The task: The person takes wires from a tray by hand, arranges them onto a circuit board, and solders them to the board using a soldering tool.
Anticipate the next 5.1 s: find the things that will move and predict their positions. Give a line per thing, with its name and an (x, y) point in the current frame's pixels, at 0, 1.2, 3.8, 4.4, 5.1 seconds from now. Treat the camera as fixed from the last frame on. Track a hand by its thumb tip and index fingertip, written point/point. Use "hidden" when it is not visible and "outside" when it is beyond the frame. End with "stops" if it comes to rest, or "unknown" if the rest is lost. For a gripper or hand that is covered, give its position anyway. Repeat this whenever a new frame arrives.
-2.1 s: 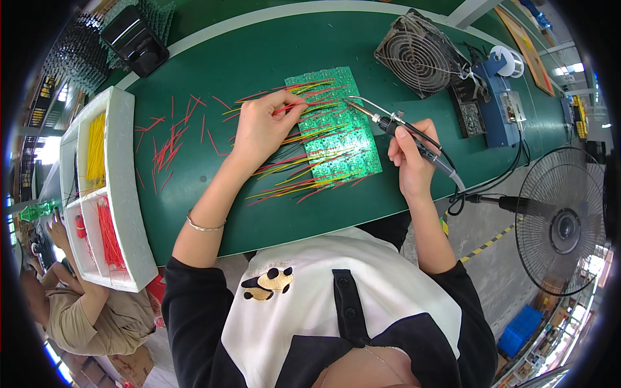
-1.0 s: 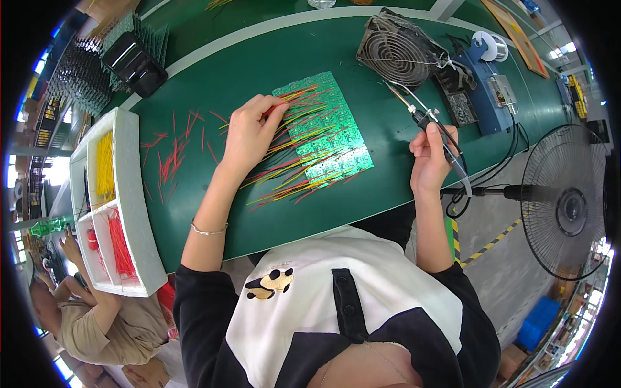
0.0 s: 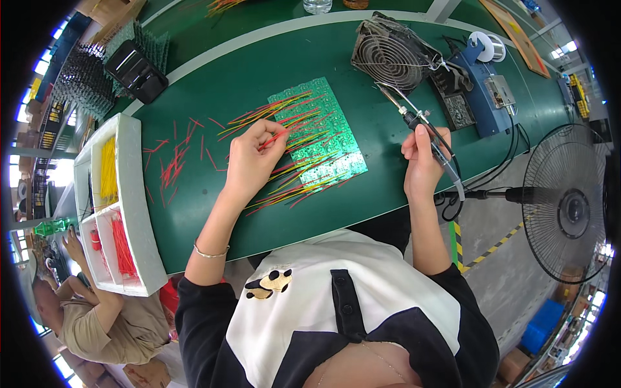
soldering iron with solder feed tube: (420, 129) (390, 153) stops
small bunch of red wires: (286, 130) (291, 141) (299, 139) (292, 134) (292, 132)
left hand: (283, 138)/(280, 136) (289, 143)/(287, 141) (293, 142)/(293, 138) (291, 136)/(287, 136) (290, 136)/(288, 132)
right hand: (420, 126)/(424, 132) (386, 154)/(395, 156) stops

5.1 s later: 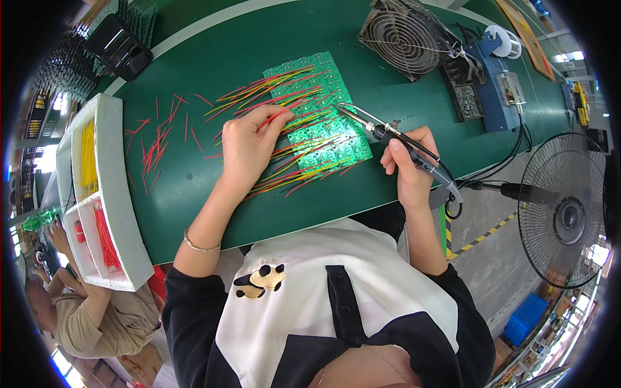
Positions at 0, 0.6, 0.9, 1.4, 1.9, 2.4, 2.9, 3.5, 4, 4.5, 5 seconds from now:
soldering iron with solder feed tube: (396, 140) (396, 139) (395, 139) (395, 140) (395, 140) (394, 140) (404, 138) (440, 138) (441, 136) (435, 135) (431, 143)
small bunch of red wires: (288, 111) (286, 105) (288, 106) (291, 105) (291, 105) (290, 105) (291, 105) (263, 96) (252, 93) (294, 140) (299, 141)
left hand: (286, 114)/(284, 110) (279, 112)/(278, 106) (285, 110)/(284, 104) (287, 108)/(285, 101) (285, 109)/(285, 103) (287, 108)/(286, 103) (287, 107)/(286, 102) (258, 103)/(257, 102) (247, 100)/(249, 98) (287, 140)/(280, 143) (291, 146)/(293, 144)

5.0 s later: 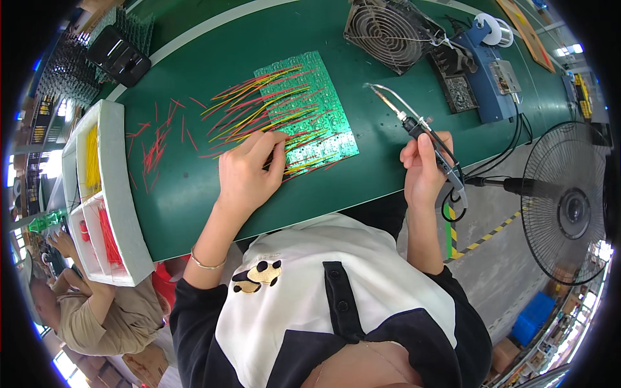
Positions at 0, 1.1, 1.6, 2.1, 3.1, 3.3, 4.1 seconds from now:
soldering iron with solder feed tube: (421, 135) hidden (392, 156) (430, 138) (432, 135) (428, 139) (416, 162)
small bunch of red wires: (287, 138) (294, 137) (293, 137) (293, 137) (263, 179) (302, 166) (310, 160)
left hand: (280, 144)/(282, 142) (283, 145)/(287, 139) (283, 144)/(287, 138) (285, 144)/(288, 137) (257, 184)/(250, 182) (297, 169)/(291, 169) (301, 160)/(297, 158)

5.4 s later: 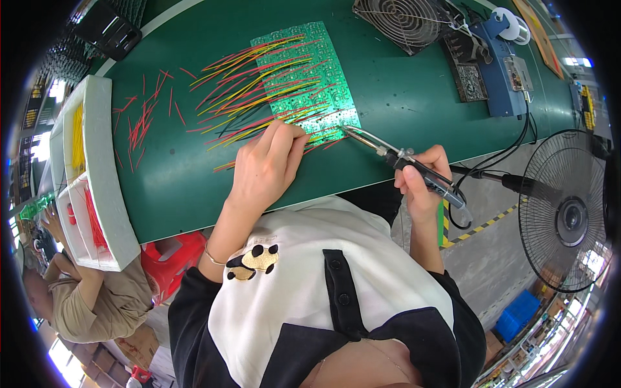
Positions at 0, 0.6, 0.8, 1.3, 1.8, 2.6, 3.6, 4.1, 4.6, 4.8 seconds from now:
soldering iron with solder feed tube: (406, 166) (450, 120) (448, 115) (446, 117) (447, 120) (430, 138) (415, 150) (439, 125) stops
right hand: (403, 165)/(414, 164) (459, 122)/(456, 130) (457, 115)/(454, 125) (455, 116)/(452, 126) (455, 121)/(453, 129) (436, 137)/(440, 141) (418, 148)/(425, 148) (446, 125)/(446, 137) (450, 121)/(448, 134) (451, 121)/(448, 134)

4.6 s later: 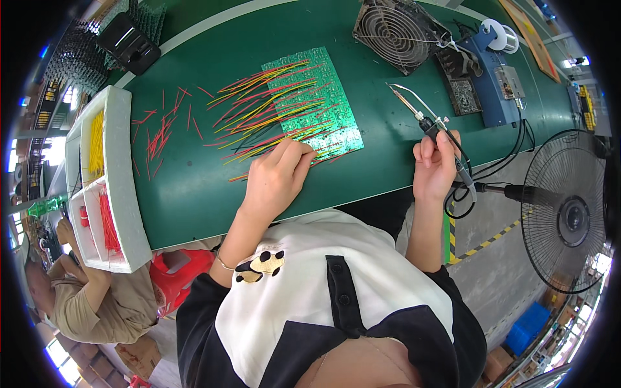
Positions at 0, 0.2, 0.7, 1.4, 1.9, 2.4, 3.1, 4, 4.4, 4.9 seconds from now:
soldering iron with solder feed tube: (436, 134) (436, 134) (432, 139) (412, 159) (412, 160) (413, 157) (428, 140) (419, 120) (411, 125) (417, 115)
left hand: (311, 156)/(304, 155) (311, 156)/(304, 155) (311, 156)/(304, 156) (310, 155)/(305, 155) (310, 155)/(305, 155) (310, 154)/(305, 154) (302, 180)/(304, 159) unknown
right hand: (444, 133)/(444, 145) (444, 133)/(443, 146) (438, 139)/(440, 150) (414, 157)/(424, 156) (414, 158)/(423, 158) (417, 155)/(425, 156) (433, 136)/(438, 145) (418, 118)/(423, 125) (408, 118)/(412, 125) (420, 112)/(424, 119)

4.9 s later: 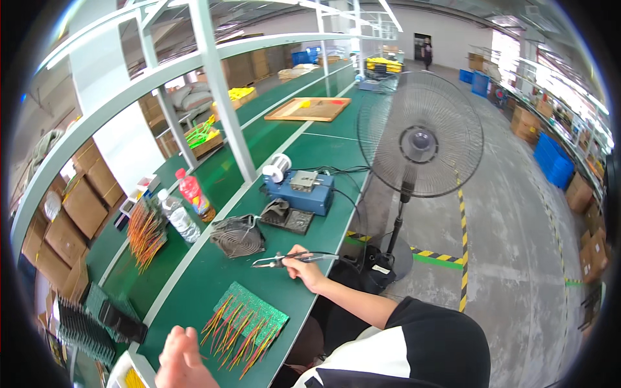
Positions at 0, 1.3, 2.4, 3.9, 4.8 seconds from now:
soldering iron with solder feed tube: (293, 258) (305, 246) (303, 246) (285, 240) (281, 267)
small bunch of black wires: hidden outside outside (224, 299) (231, 303)
left hand: outside/(177, 348) outside outside (226, 297)/(224, 295) (234, 301)/(232, 298)
right hand: (292, 255)/(298, 256) (303, 242)/(309, 247) (303, 241)/(309, 247) (281, 242)/(286, 243) (279, 267)/(285, 266)

